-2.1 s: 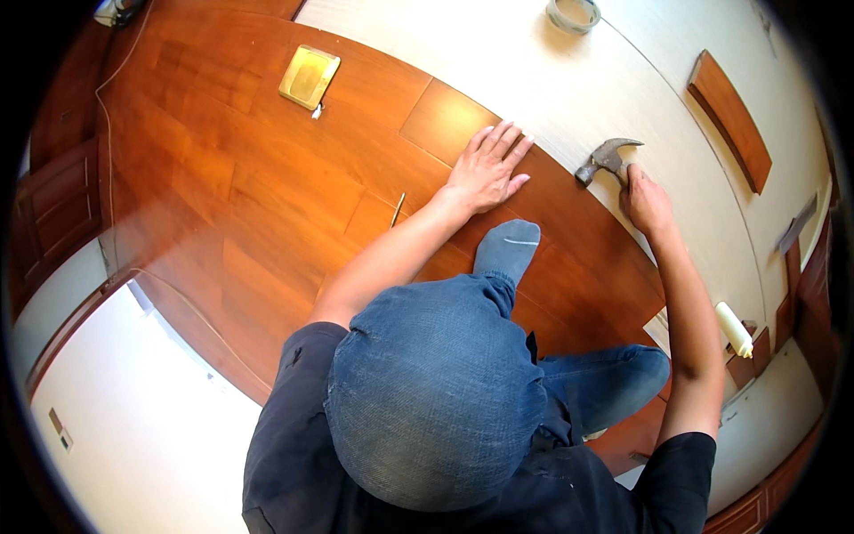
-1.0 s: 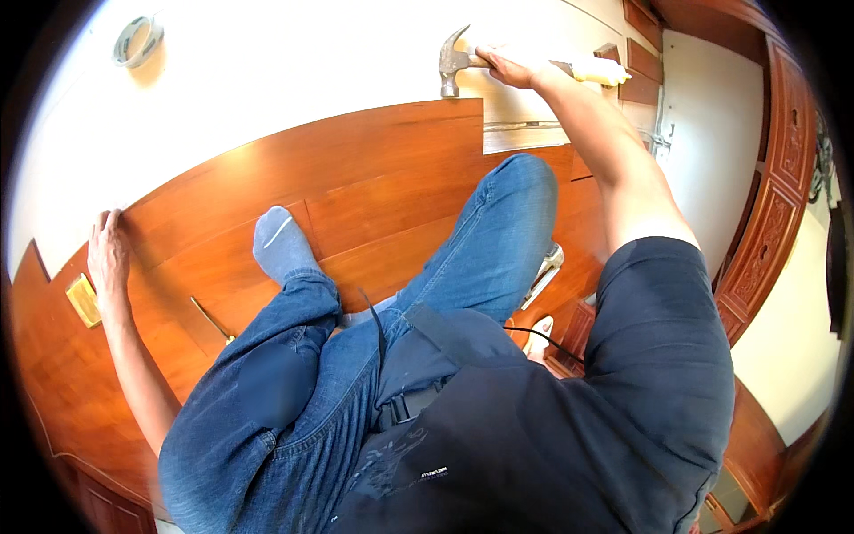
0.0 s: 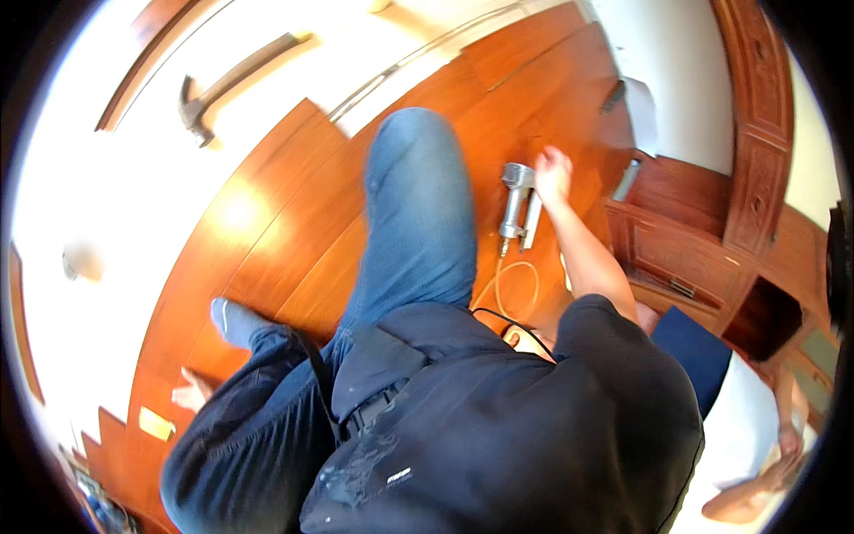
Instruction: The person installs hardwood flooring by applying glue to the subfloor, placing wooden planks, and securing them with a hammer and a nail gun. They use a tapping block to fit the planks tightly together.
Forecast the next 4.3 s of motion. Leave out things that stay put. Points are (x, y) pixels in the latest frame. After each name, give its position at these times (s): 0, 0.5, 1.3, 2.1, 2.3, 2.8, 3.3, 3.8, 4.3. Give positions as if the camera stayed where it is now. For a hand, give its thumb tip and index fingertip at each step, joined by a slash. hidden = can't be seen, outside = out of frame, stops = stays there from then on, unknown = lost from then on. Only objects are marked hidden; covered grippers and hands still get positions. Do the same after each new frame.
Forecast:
silver pneumatic nail gun: (518, 203) (527, 201) (131, 147) (172, 128) (194, 101) (218, 77) (199, 100) (122, 155) (148, 235)
left hand: (186, 365)/(172, 383) (167, 310)/(192, 334) (274, 231)/(265, 236) (276, 223)/(268, 235) (271, 222)/(261, 235) (270, 226)/(258, 238) (279, 226)/(268, 240) (236, 188)/(241, 190) (159, 275)/(166, 263)
right hand: (542, 156)/(549, 149) (517, 213)/(540, 199) (231, 148)/(251, 132) (254, 148)/(255, 142) (291, 114)/(289, 111) (320, 91)/(316, 93) (312, 101)/(331, 101) (288, 97)/(282, 104) (264, 133)/(252, 141)

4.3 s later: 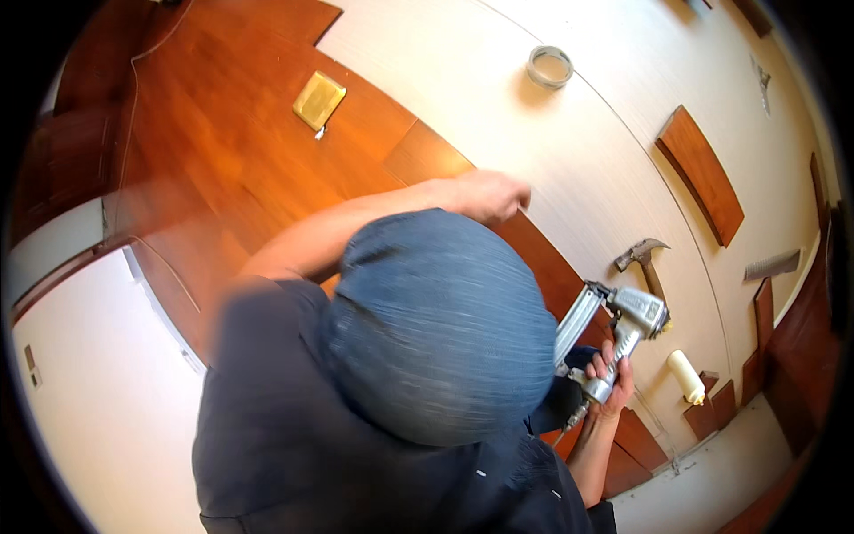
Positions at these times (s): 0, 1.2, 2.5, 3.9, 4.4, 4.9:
silver pneumatic nail gun: (614, 331) (475, 127) (567, 228) (563, 412) (577, 418) (576, 411)
left hand: (513, 204)/(518, 206) (435, 122)/(444, 109) (450, 131)/(456, 130) (538, 171)/(543, 173) (568, 279)/(570, 284) (628, 353)/(633, 360)
right hand: (626, 358)/(617, 333) (471, 126)/(471, 136) (560, 235)/(555, 230) (554, 431)/(548, 425) (568, 436)/(562, 424) (568, 426)/(569, 405)

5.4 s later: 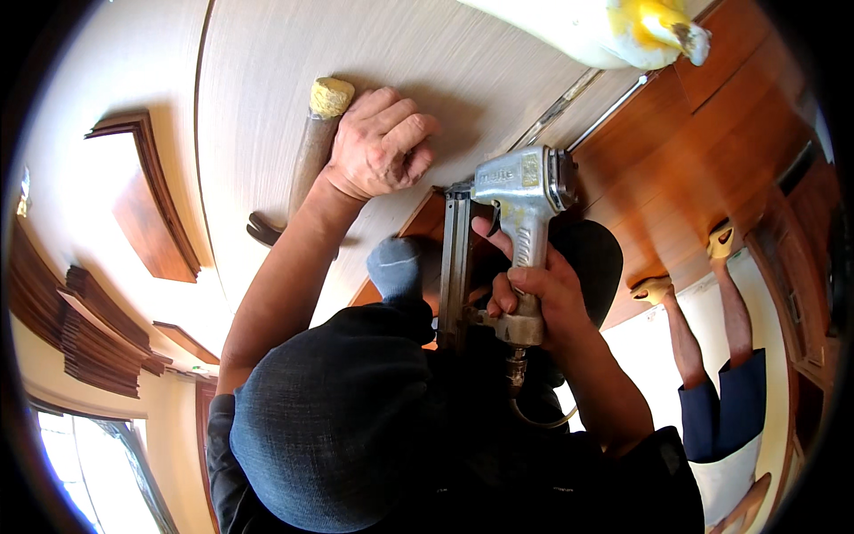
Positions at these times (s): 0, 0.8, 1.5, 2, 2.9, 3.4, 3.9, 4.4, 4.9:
silver pneumatic nail gun: (507, 227) (551, 245) (541, 243) (625, 286) (518, 349) (319, 30) (282, 101) (251, 117) (251, 117)
roll of tape: (231, 297) (231, 297) (231, 297) (231, 297) (231, 297) (231, 297) (231, 297) (245, 300) (223, 316)
left hand: (422, 138)/(429, 128) (418, 137)/(427, 129) (415, 143)/(421, 131) (412, 127)/(415, 118) (334, 338)/(326, 325) (419, 403)/(420, 395) (352, 388)/(349, 384) (304, 346)/(300, 342) (306, 347)/(303, 342)
right hand: (519, 274)/(499, 220) (558, 291)/(545, 236) (545, 278)/(531, 235) (630, 329)/(622, 287) (520, 397)/(506, 348) (349, 71)/(290, 30) (281, 142)/(213, 124) (274, 327)/(247, 327) (251, 334)/(230, 338)

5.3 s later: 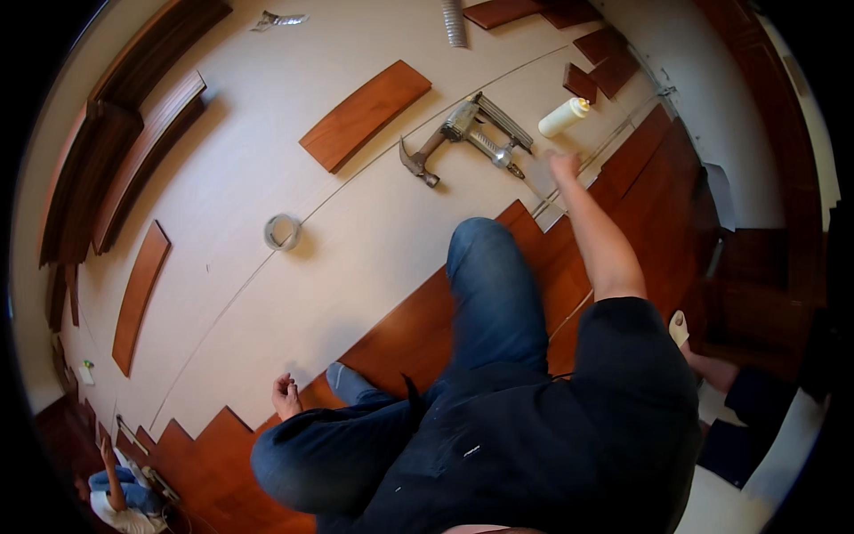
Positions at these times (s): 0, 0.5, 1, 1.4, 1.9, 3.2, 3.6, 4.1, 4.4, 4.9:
pale yellow glue bottle: (563, 117) (537, 85) (225, 355) (170, 386) hidden (42, 301) hidden hidden hidden hidden
long reddish wooden plank: (147, 150) (147, 150) (147, 150) (147, 150) (147, 150) (147, 150) (147, 150) (137, 136) (167, 151) (266, 257)
left hand: (290, 379)/(287, 374) (306, 383)/(300, 378) (294, 306)/(259, 295) (215, 342)/(216, 349) (156, 326)/(154, 324) (158, 271)/(157, 267) (179, 267)/(177, 266) (179, 267)/(176, 265) (177, 264)/(174, 263) (252, 324)/(253, 316)
right hand: (548, 150)/(569, 149) (525, 78)/(542, 73) (246, 290)/(241, 273) (306, 267)/(309, 254) (286, 282)/(286, 271) (70, 216)/(41, 194) (174, 130)/(161, 110) (168, 109)/(168, 97) (186, 115)/(208, 109) (288, 208)/(312, 201)

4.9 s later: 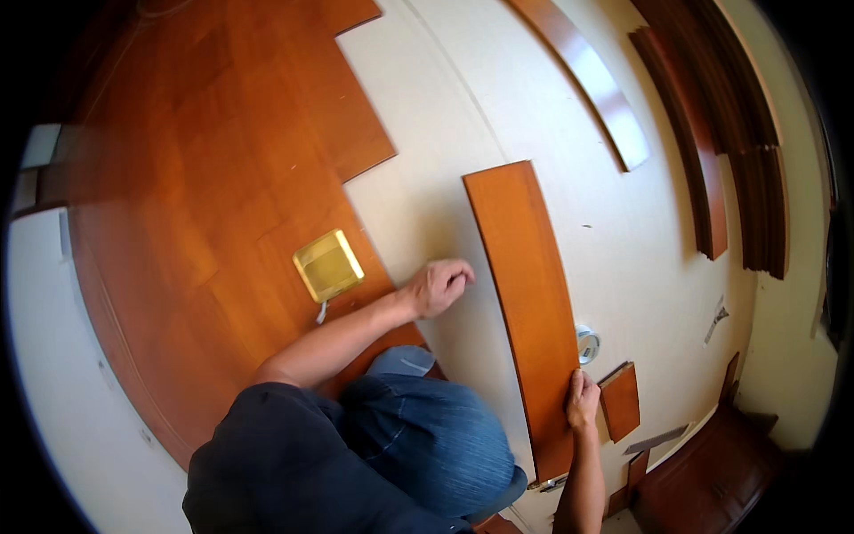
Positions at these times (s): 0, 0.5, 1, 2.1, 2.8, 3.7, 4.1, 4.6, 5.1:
long reddish wooden plank: (531, 307) (437, 278) (438, 286) (481, 327) (584, 177) stops
long reddish wooden plank: (694, 140) (694, 140) (694, 140) (694, 140) (694, 140) (699, 160) (623, 234) (466, 305) (452, 301)
left hand: (460, 280)/(469, 280) (463, 265)/(456, 258) (460, 268)/(454, 264) (420, 312)/(485, 280) (557, 154)/(561, 122) (549, 161)/(557, 135) (583, 225)/(589, 202) (438, 297)/(459, 298) (458, 275)/(465, 250)
right hand: (579, 369)/(572, 380) (495, 335)/(499, 347) (489, 354)/(497, 349) (552, 429)/(555, 428) (655, 286)/(653, 296) (713, 208)/(717, 211) (624, 395)/(639, 386) (534, 443)/(528, 438) (525, 418)/(526, 413)

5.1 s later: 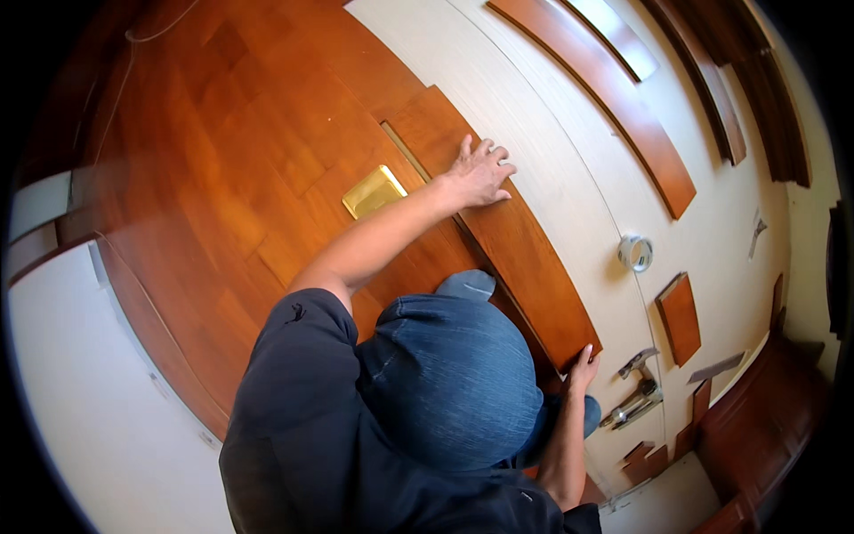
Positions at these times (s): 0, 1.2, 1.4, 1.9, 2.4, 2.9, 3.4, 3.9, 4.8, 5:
claw hammer: (643, 368) (643, 368) (646, 365) (592, 205) (553, 195) (557, 198) (560, 202) (595, 393) (571, 400) (583, 393)
long reddish wooden plank: (504, 230) (494, 255) (497, 224) (497, 224) (497, 224) (497, 224) (505, 223) (493, 242) (511, 241) (504, 232)
left hand: (507, 192)/(510, 168) (454, 222)/(474, 188) (455, 251)/(461, 206) (466, 262)/(467, 218) (466, 269)/(463, 224) unknown
right hand: (591, 346)/(591, 342) (646, 371)/(651, 370) (643, 369)/(644, 368) (585, 203)/(595, 204) (547, 197)/(559, 196) (551, 200)/(564, 199) (551, 207)/(564, 204) (594, 375)/(592, 379) (576, 377)/(574, 382) (582, 375)/(580, 382)

